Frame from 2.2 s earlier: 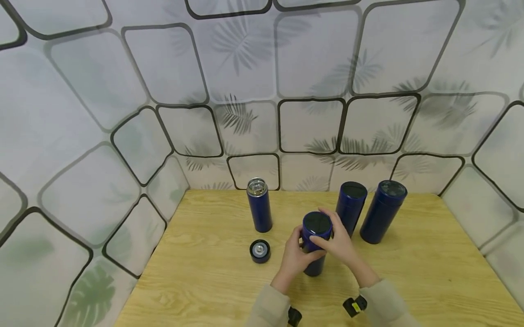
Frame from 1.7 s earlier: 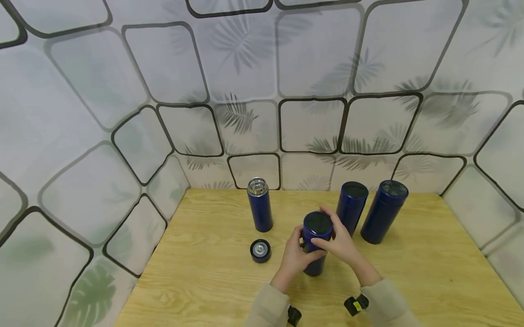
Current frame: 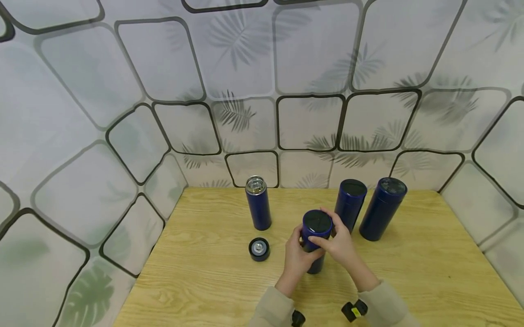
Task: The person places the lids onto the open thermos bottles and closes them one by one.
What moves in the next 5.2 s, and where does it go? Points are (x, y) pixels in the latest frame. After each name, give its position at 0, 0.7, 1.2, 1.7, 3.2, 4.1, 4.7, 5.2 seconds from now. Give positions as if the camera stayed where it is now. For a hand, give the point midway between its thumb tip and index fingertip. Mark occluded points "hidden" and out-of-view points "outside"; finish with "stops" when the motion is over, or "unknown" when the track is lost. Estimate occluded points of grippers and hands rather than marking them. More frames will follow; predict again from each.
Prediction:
dark blue thermos bottle: (315, 251) (318, 226) (316, 212) (308, 209) stops
blue thermos lid with black top: (317, 223) (314, 202) (310, 191) stops
small blue thermos lid: (259, 249) (259, 249) (259, 249) (259, 249) (259, 249) (259, 249) (259, 248) (273, 244)
left hand: (317, 233) (314, 213) (311, 202) (305, 214) (252, 202) (257, 192) (259, 192) (264, 201)
right hand: (315, 222) (329, 230) unknown

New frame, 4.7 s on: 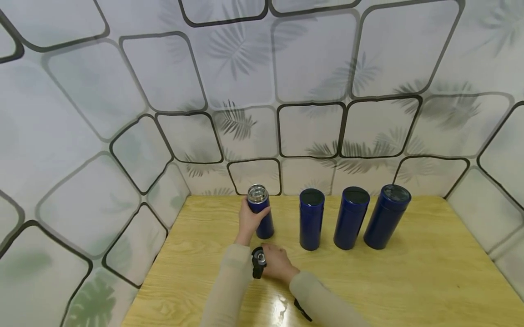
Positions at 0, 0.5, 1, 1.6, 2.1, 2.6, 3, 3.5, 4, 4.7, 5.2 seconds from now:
slim blue thermos bottle: (261, 213) (265, 224) (286, 248) (303, 261) (306, 264) stops
small blue thermos lid: (261, 258) (275, 254) (310, 245) (316, 231) (305, 236) (303, 238) (305, 237) (306, 238) stops
left hand: (261, 200) (266, 209) (287, 232) (307, 244) (309, 245) (309, 247) (309, 247) (312, 246) stops
right hand: (258, 256) (275, 250) (308, 244) (313, 229) (300, 233) (297, 231) (299, 228) (304, 229) (308, 228) stops

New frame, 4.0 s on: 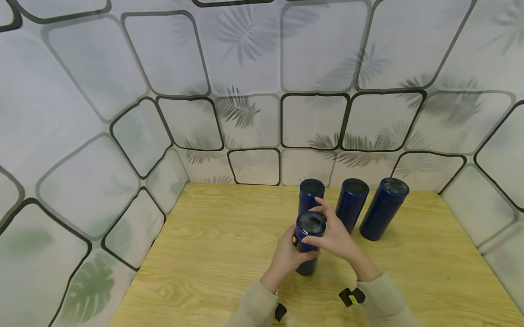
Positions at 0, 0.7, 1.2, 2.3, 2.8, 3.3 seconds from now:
slim blue thermos bottle: (308, 254) (307, 253) (307, 254) (307, 254) (306, 254) (293, 242)
small blue thermos lid: (311, 225) (310, 225) (310, 226) (309, 226) (308, 226) (292, 216)
left hand: (312, 236) (310, 237) (312, 238) (311, 238) (310, 237) (296, 227)
right hand: (308, 217) (310, 220) (311, 219) (309, 220) (307, 220) (315, 225)

